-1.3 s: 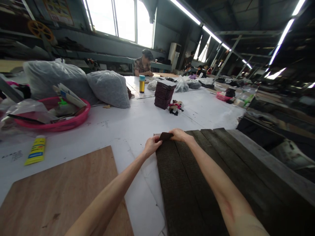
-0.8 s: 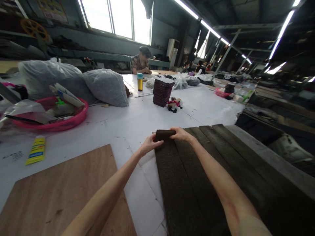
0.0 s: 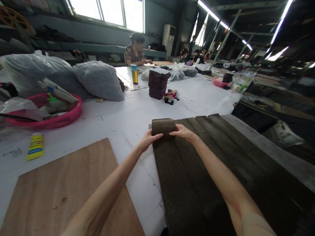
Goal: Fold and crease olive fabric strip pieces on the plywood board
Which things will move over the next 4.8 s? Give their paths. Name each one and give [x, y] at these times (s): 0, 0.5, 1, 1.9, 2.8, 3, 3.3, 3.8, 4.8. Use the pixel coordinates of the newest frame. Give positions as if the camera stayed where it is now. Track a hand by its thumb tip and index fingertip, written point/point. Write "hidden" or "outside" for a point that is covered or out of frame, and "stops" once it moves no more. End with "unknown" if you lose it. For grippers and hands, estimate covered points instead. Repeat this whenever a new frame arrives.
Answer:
long olive fabric strip: [175, 178] [174, 180] [175, 185] [181, 200] [186, 214] [183, 203] [189, 230] [189, 235] outside
left hand: [163, 134]/[163, 130] [161, 135]/[161, 131] [160, 137]/[160, 133] [160, 138]/[158, 134] [159, 142]/[158, 137] [160, 143]/[159, 138] [161, 145]/[160, 139] [161, 146]/[159, 140] [136, 160]/[138, 151]
right hand: [170, 135]/[167, 129] [172, 142]/[168, 135] [175, 160]/[167, 149] [180, 186]/[172, 171] [190, 214]/[180, 193] unknown

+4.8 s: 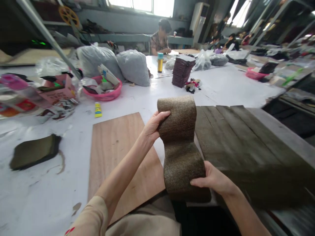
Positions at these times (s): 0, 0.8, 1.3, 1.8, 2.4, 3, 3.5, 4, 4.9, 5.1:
long olive fabric strip: [181, 149] [111, 168] [113, 153] [116, 155] [105, 153] [119, 152] [119, 152] [119, 152] [101, 153] [102, 152]
left hand: [170, 113]/[170, 111] [113, 125]/[112, 124] [112, 119]/[112, 118] [109, 120]/[101, 115] [122, 181]/[121, 175] [117, 199]/[117, 182] unknown
right hand: [192, 185]/[185, 171] [133, 179]/[131, 167] [138, 168]/[137, 152] [134, 170]/[131, 161] [133, 169]/[130, 161] [181, 185]/[173, 174] [182, 174]/[175, 165] [181, 166]/[175, 159] [127, 174]/[126, 174] [127, 174]/[127, 175]

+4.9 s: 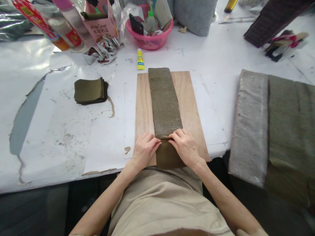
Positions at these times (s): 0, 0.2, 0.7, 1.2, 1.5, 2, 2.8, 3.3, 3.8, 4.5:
long olive fabric strip: [165, 111] [165, 111] [170, 111] [173, 111] [171, 112] [169, 109] [171, 106] [173, 105] [173, 106] [179, 107]
left hand: [160, 143]/[159, 144] [160, 142]/[159, 141] [160, 141]/[161, 141] [160, 142]/[161, 141] [160, 142]/[161, 141] [160, 141]/[161, 138] [156, 142]/[162, 139] [156, 143]/[163, 139] [152, 145]/[159, 139] [159, 145]/[165, 138]
right hand: [170, 140]/[170, 139] [170, 140]/[170, 140] [178, 141]/[177, 136] [191, 136]/[190, 130] [191, 133]/[190, 127] [170, 139]/[167, 138] [172, 139]/[166, 138] [171, 139]/[165, 138] [171, 139]/[165, 138] [176, 139]/[172, 138]

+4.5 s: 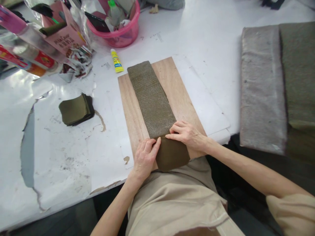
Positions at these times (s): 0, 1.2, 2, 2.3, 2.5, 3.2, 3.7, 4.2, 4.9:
small olive fabric piece: [172, 153] [174, 154] [174, 154] [173, 153] [172, 152] [173, 154] [171, 157] [124, 151] [115, 150]
left hand: [156, 148]/[160, 139] [161, 147]/[170, 135] [163, 144]/[174, 134] [162, 145]/[171, 135] [155, 150]/[161, 139] [163, 144]/[164, 139] [164, 145]/[164, 146] [107, 155]/[109, 152] [97, 158]/[99, 152]
right hand: [171, 138]/[167, 137] [181, 135]/[175, 135] [185, 134]/[178, 133] [184, 138]/[176, 132] [185, 138]/[176, 133] [176, 136]/[176, 135] [175, 139]/[177, 142] [172, 138]/[172, 139] [164, 139]/[162, 138]

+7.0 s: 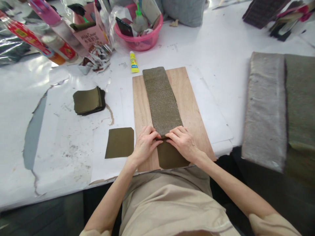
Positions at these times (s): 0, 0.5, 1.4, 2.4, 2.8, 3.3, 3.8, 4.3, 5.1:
small olive fabric piece: [173, 154] [172, 153] [172, 152] [174, 153] [176, 152] [176, 152] [178, 152] stops
left hand: [162, 140]/[160, 139] [158, 139]/[160, 139] [157, 143]/[161, 139] [158, 145]/[163, 137] [159, 144]/[164, 137] [161, 145]/[168, 137] [164, 144]/[173, 136] [167, 143]/[177, 135] [169, 143]/[181, 134]
right hand: [168, 140]/[166, 137] [171, 139]/[165, 136] [170, 139]/[165, 138] [169, 139]/[164, 137] [176, 138]/[170, 137] [179, 137]/[173, 136] [183, 136]/[177, 135] [188, 136]/[182, 136] [192, 137]/[185, 135]

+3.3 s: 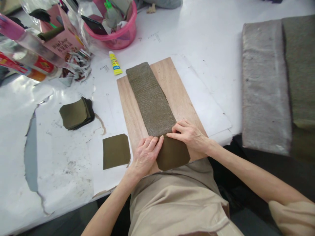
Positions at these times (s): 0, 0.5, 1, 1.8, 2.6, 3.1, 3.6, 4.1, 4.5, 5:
small olive fabric piece: [173, 153] [174, 152] [175, 153] [175, 152] [171, 153] [173, 158] [115, 149] [109, 153] [115, 153] [110, 155]
left hand: [157, 147]/[163, 137] [160, 146]/[168, 136] [162, 144]/[172, 134] [164, 143]/[176, 132] [149, 150]/[151, 144] [170, 144]/[169, 142] [105, 149]/[107, 149] [95, 153]/[99, 148] [105, 150]/[102, 146] [137, 146]/[139, 143]
right hand: [173, 136]/[167, 135] [178, 135]/[172, 134] [183, 133]/[177, 134] [187, 134]/[180, 132] [179, 136]/[175, 134] [173, 140]/[173, 141] [172, 141]/[170, 139] [171, 141]/[169, 140] [171, 141]/[168, 142] [165, 137]/[163, 137]

